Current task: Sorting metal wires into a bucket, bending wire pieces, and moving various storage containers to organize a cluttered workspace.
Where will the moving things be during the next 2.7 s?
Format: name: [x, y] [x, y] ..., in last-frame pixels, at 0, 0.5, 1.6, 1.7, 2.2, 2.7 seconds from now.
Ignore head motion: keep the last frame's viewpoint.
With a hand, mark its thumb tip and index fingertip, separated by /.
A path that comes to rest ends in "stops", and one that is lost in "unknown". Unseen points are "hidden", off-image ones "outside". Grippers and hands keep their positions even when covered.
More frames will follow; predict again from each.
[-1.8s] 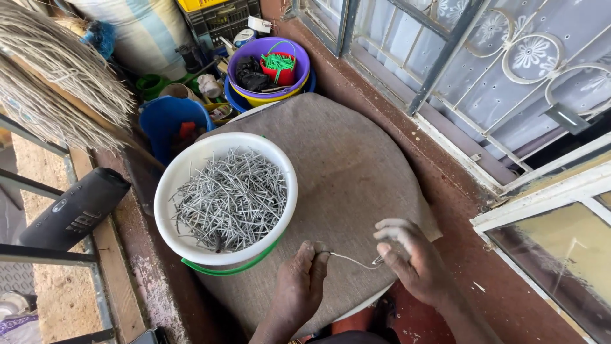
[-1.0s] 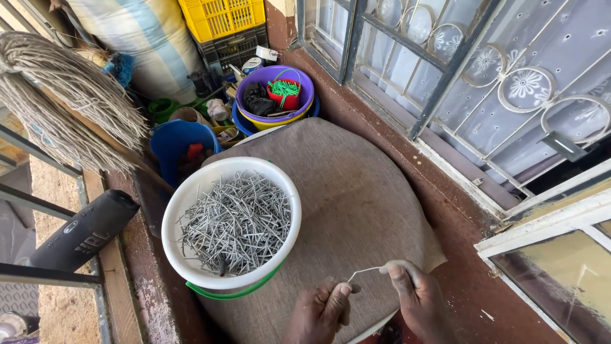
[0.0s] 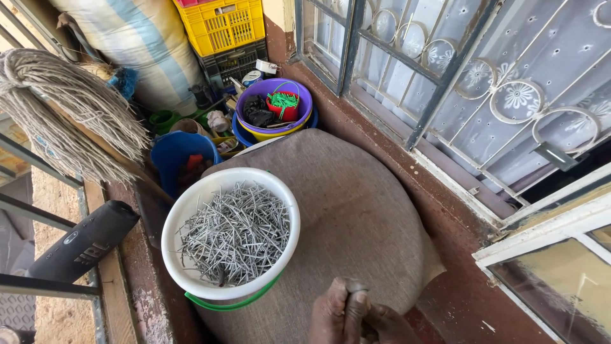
bent grey metal wire: hidden hidden [397, 280] [381, 288] [367, 277] [385, 274]
left hand: [360, 291]/[366, 293] [370, 289]/[373, 289] [281, 245]/[283, 247] [257, 234]/[265, 228] [340, 288]/[342, 295] [339, 290]/[343, 280]
right hand: [365, 303]/[362, 325] [373, 302]/[372, 288] [382, 289]/[386, 294] [385, 283]/[382, 294] [373, 270]/[365, 279] [397, 260]/[391, 257]

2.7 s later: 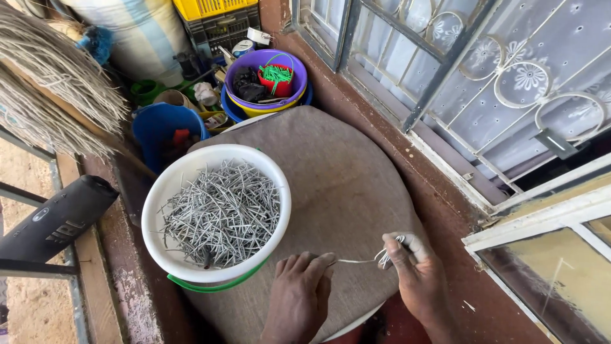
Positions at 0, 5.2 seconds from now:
bent grey metal wire: [378, 257] [359, 245]
left hand: [330, 272]/[335, 262] [345, 271]/[335, 260]

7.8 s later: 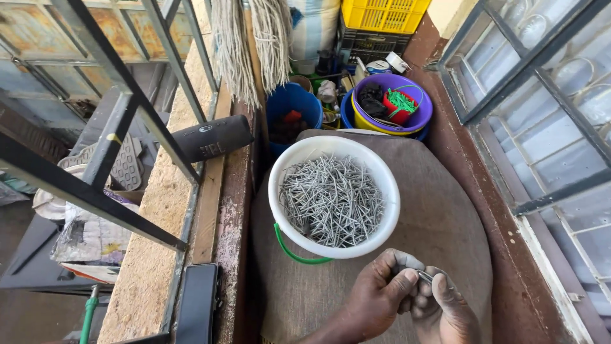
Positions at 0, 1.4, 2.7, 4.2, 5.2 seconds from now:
bent grey metal wire: [425, 276] hidden [429, 281] [450, 303] [418, 299]
left hand: [416, 272]/[418, 275] [424, 276]/[423, 278] [399, 272]/[394, 279] [420, 301]/[412, 321] [413, 298]/[418, 289]
right hand: [442, 280]/[434, 273] [417, 279]/[421, 305] [440, 292]/[426, 296] [444, 308]/[428, 310] [424, 304]/[412, 294]

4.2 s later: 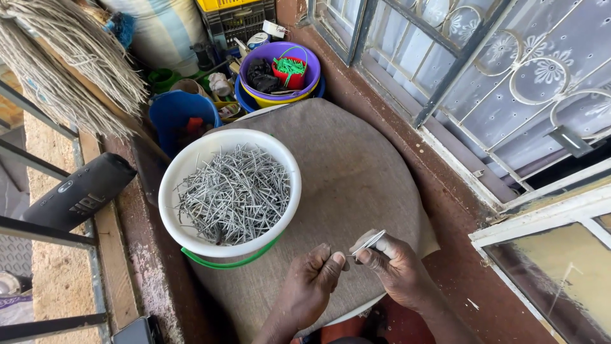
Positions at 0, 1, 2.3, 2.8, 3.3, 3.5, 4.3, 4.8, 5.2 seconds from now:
bent grey metal wire: [366, 244] [345, 251] [350, 255] [349, 226] [344, 245] [342, 250] [375, 230] [373, 259] [377, 258]
left hand: [341, 255]/[341, 276] [339, 254]/[342, 243] [343, 255]/[348, 253] [323, 254]/[331, 248] [342, 260]/[345, 245] [343, 255]/[334, 252] [363, 271]/[357, 269] [349, 257]/[355, 251] [364, 271]/[360, 272]
right hand: [360, 252]/[353, 258] [350, 253]/[342, 248] [350, 258]/[346, 261] [378, 244]/[373, 248] [366, 261]/[361, 268] [355, 272]/[355, 284] [350, 257]/[344, 247] [389, 257]/[376, 279] [391, 250]/[389, 254]

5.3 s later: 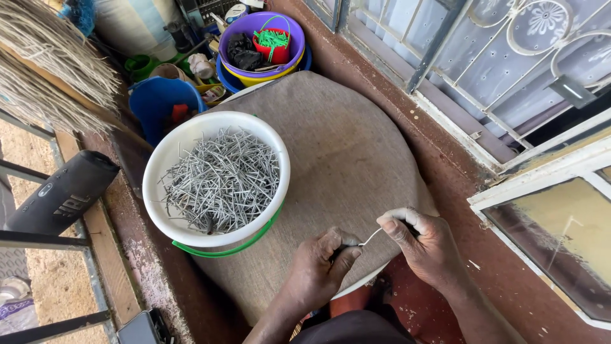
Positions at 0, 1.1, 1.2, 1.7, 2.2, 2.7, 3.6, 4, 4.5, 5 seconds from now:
bent grey metal wire: [372, 234] [364, 239] [365, 246] [359, 252] [357, 245] [355, 237] [343, 245] [357, 222] [336, 228] [354, 227]
left hand: [358, 248]/[360, 249] [352, 261]/[348, 265] [351, 259]/[348, 263] [353, 262]/[352, 269] [348, 257]/[346, 269] [341, 254]/[334, 264] [330, 242]/[313, 258] [279, 224]/[279, 230] [330, 234]/[335, 229] [339, 237]/[343, 249]
right hand: [386, 221]/[380, 222] [368, 229]/[372, 247] [370, 229]/[370, 238] [365, 228]/[363, 246] [353, 227]/[365, 250] [368, 228]/[369, 238] [359, 237]/[358, 245] [366, 218]/[357, 232] [339, 235]/[335, 226] [354, 221]/[351, 228]

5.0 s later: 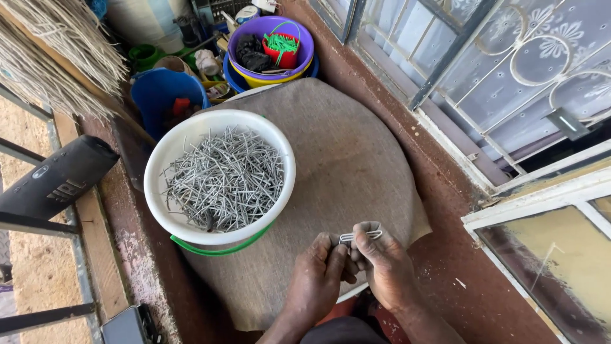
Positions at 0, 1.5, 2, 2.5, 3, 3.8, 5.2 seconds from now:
bent grey metal wire: [359, 236] [350, 241] [353, 237] [347, 247] [349, 244] hidden [337, 241]
left hand: [344, 245]/[347, 257] [329, 250]/[332, 256] [330, 244]/[331, 245] [338, 242]/[341, 245] [336, 246]/[339, 248] [335, 240]/[337, 235] [281, 208]/[287, 184]
right hand: [360, 230]/[355, 237] [356, 245]/[347, 262] [372, 238]/[360, 253] [358, 248]/[359, 282] [353, 242]/[356, 259] [360, 235]/[366, 259] [340, 251]/[327, 261]

